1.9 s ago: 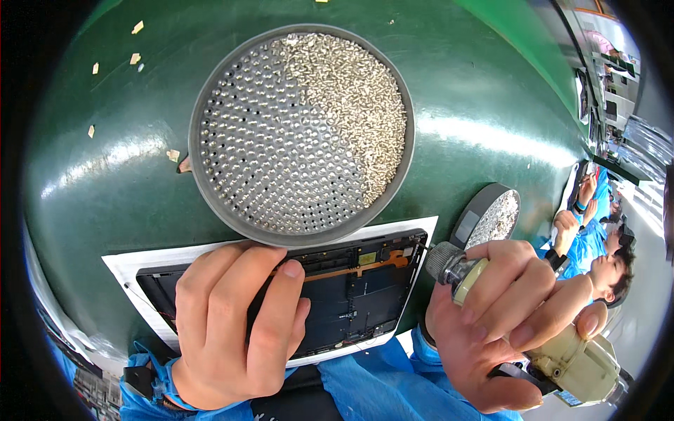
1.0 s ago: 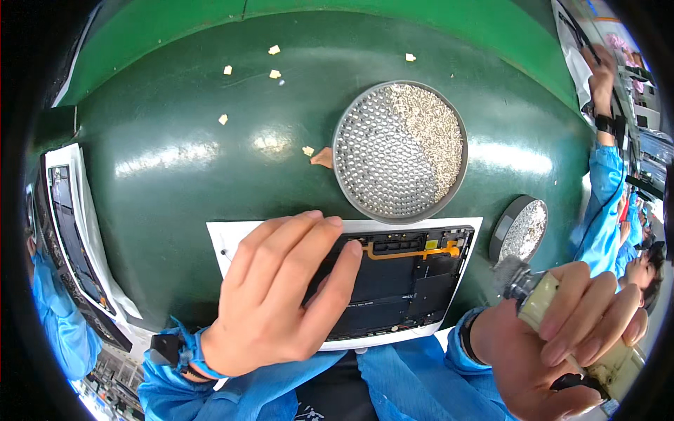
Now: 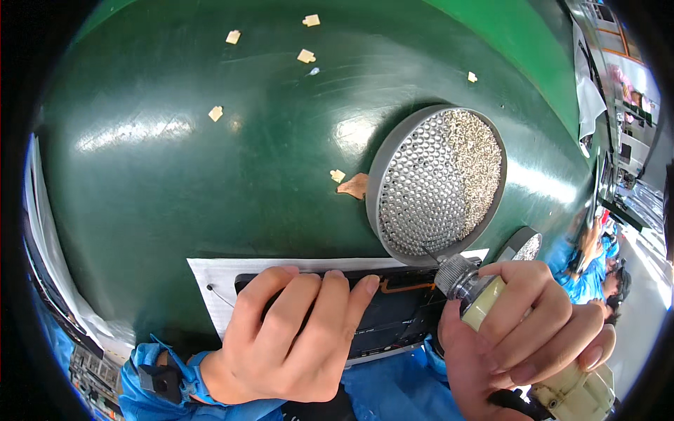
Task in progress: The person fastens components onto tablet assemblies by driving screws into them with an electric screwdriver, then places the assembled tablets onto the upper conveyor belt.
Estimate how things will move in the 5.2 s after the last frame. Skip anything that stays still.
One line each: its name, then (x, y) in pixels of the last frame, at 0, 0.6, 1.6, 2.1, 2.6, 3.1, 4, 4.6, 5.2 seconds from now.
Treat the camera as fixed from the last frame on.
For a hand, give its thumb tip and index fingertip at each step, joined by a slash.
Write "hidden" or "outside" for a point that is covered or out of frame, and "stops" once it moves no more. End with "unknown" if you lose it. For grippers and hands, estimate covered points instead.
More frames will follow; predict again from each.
pale green electric screwdriver: (532, 347) (534, 344) (510, 364) (507, 360) (529, 377) (554, 359) (543, 341) (520, 372) (526, 351)
large round gray screw tray: (437, 185) (437, 185) (437, 185) (437, 185) (437, 185) (463, 189) (506, 209) stops
left hand: (334, 321)/(361, 282) (338, 333)/(366, 282) (366, 309)/(386, 280) (375, 305)/(391, 286) (405, 239)/(518, 130) (443, 249)/(468, 141) (366, 297)/(380, 253) (359, 312)/(381, 264) (387, 304)/(407, 263)
right hand: outside/(627, 350) outside/(623, 357) outside/(580, 400) outside/(570, 400) outside/(557, 391) outside/(601, 372) (551, 407)/(613, 329) outside/(577, 392) outside/(568, 377)

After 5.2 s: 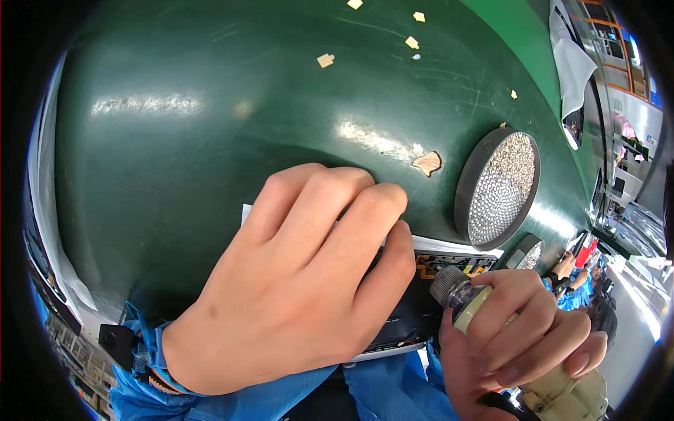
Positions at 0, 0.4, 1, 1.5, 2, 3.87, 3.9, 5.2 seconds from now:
pale green electric screwdriver: (527, 358) (539, 358) (615, 381) stops
black tablet assembly on white sheet: (405, 310) (405, 310) (420, 337) (415, 341) hidden hidden hidden hidden
black tablet assembly on white sheet: (573, 118) (573, 118) (573, 118) (573, 118) (573, 118) (515, 10) (519, 13) outside
left hand: (363, 290)/(391, 232) (380, 288)/(414, 239) (303, 343)/(257, 305) (286, 331)/(282, 312) unknown
right hand: outside/(610, 357) outside/(584, 354) (491, 341)/(519, 316) (470, 311)/(469, 308) (593, 125)/(578, 134) (540, 41)/(534, 41) (545, 43)/(539, 42) (489, 379)/(466, 347)

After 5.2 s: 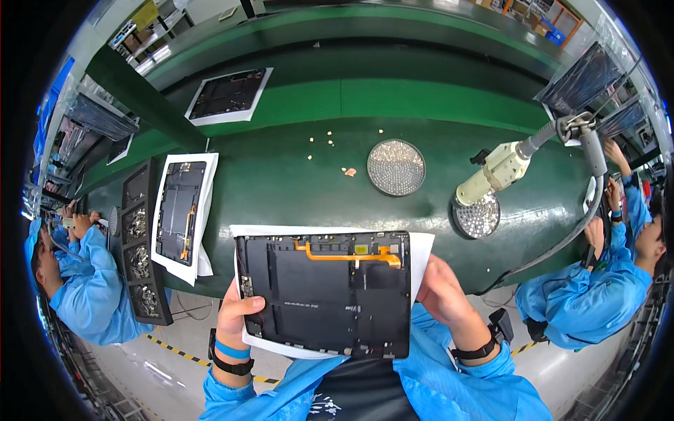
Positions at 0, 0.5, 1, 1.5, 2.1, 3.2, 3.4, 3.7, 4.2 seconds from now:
pale green electric screwdriver: (495, 173) (495, 173) (495, 173) (495, 173) (485, 142) (514, 236) (515, 233) (514, 229) (518, 219)
black tablet assembly on white sheet: (324, 294) (361, 256) (365, 251) (369, 251) (393, 239) (399, 236) stops
left hand: (263, 303)/(269, 258) (313, 268)/(310, 237) (301, 260)/(293, 236) (305, 257)/(295, 232) (358, 222)/(363, 197) (351, 223)/(363, 203) (351, 222)/(364, 202) (352, 220)/(363, 201) (360, 226)/(369, 200)
right hand: (424, 259)/(401, 247) (434, 251)/(445, 245) (424, 265)/(433, 273) (434, 258)/(441, 254) (498, 152)/(522, 142) (488, 222)/(530, 202) (493, 222)/(522, 197) (490, 218)/(518, 192) (494, 199)/(510, 157)

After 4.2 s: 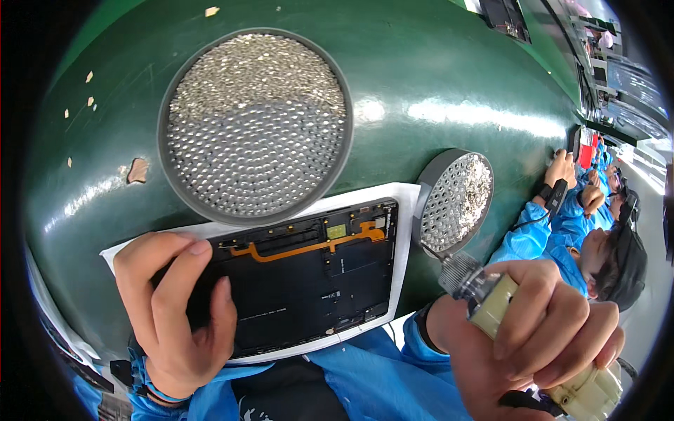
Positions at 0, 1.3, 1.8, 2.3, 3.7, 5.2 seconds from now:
pale green electric screwdriver: (542, 347) (557, 341) (512, 341) (513, 331) (424, 368) (499, 311)
left hand: (209, 282)/(202, 245) (254, 280)/(256, 253) (263, 284)/(263, 244) (269, 277)/(268, 238) (271, 285)/(268, 249) (272, 290)/(271, 253)
right hand: outside/(623, 350) outside/(616, 332) outside/(604, 358) outside/(610, 360) outside outside/(591, 343)

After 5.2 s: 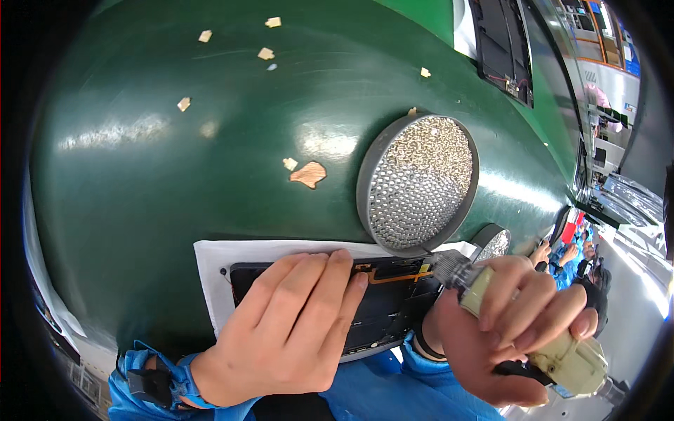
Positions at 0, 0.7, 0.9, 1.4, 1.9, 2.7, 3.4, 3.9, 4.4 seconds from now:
pale green electric screwdriver: (529, 332) (524, 326) (525, 341) (496, 354) (494, 354) (525, 361) hidden hidden hidden
black tablet assembly on white sheet: (353, 308) (353, 308) (353, 308) (353, 308) (353, 308) (353, 308) (336, 338) hidden hidden
black tablet assembly on white sheet: (502, 44) (502, 44) (502, 44) (502, 44) (502, 44) (502, 44) (502, 44) (502, 44) outside
left hand: (332, 313)/(349, 280) (325, 318)/(348, 279) (332, 307)/(351, 278) (349, 297)/(346, 264) (355, 294)/(353, 255) (255, 320)/(272, 274) (215, 319)/(195, 298) (218, 329)/outside (257, 283)/(282, 293)
right hand: outside/(589, 331) (506, 420)/(585, 313) outside/(614, 340) outside/(588, 363) outside/(555, 357) outside/(576, 334) (439, 304)/(441, 305) unknown

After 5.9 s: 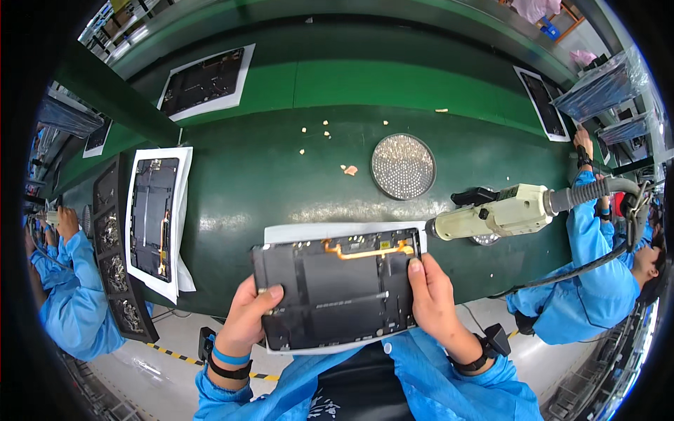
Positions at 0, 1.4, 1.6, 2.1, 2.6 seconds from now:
pale green electric screwdriver: (495, 214) (495, 214) (527, 183) (540, 218) (522, 202)
black tablet assembly on white sheet: (339, 290) (382, 252) (391, 254) stops
left hand: (276, 286)/(285, 266) (322, 240)/(314, 211) (358, 226)/(362, 198) (357, 226)/(368, 200) (348, 230)/(359, 205)
right hand: (411, 264)/(412, 277) (477, 213)/(503, 200) (498, 185)/(544, 170) (528, 200)/(565, 197) (529, 200)/(540, 179)

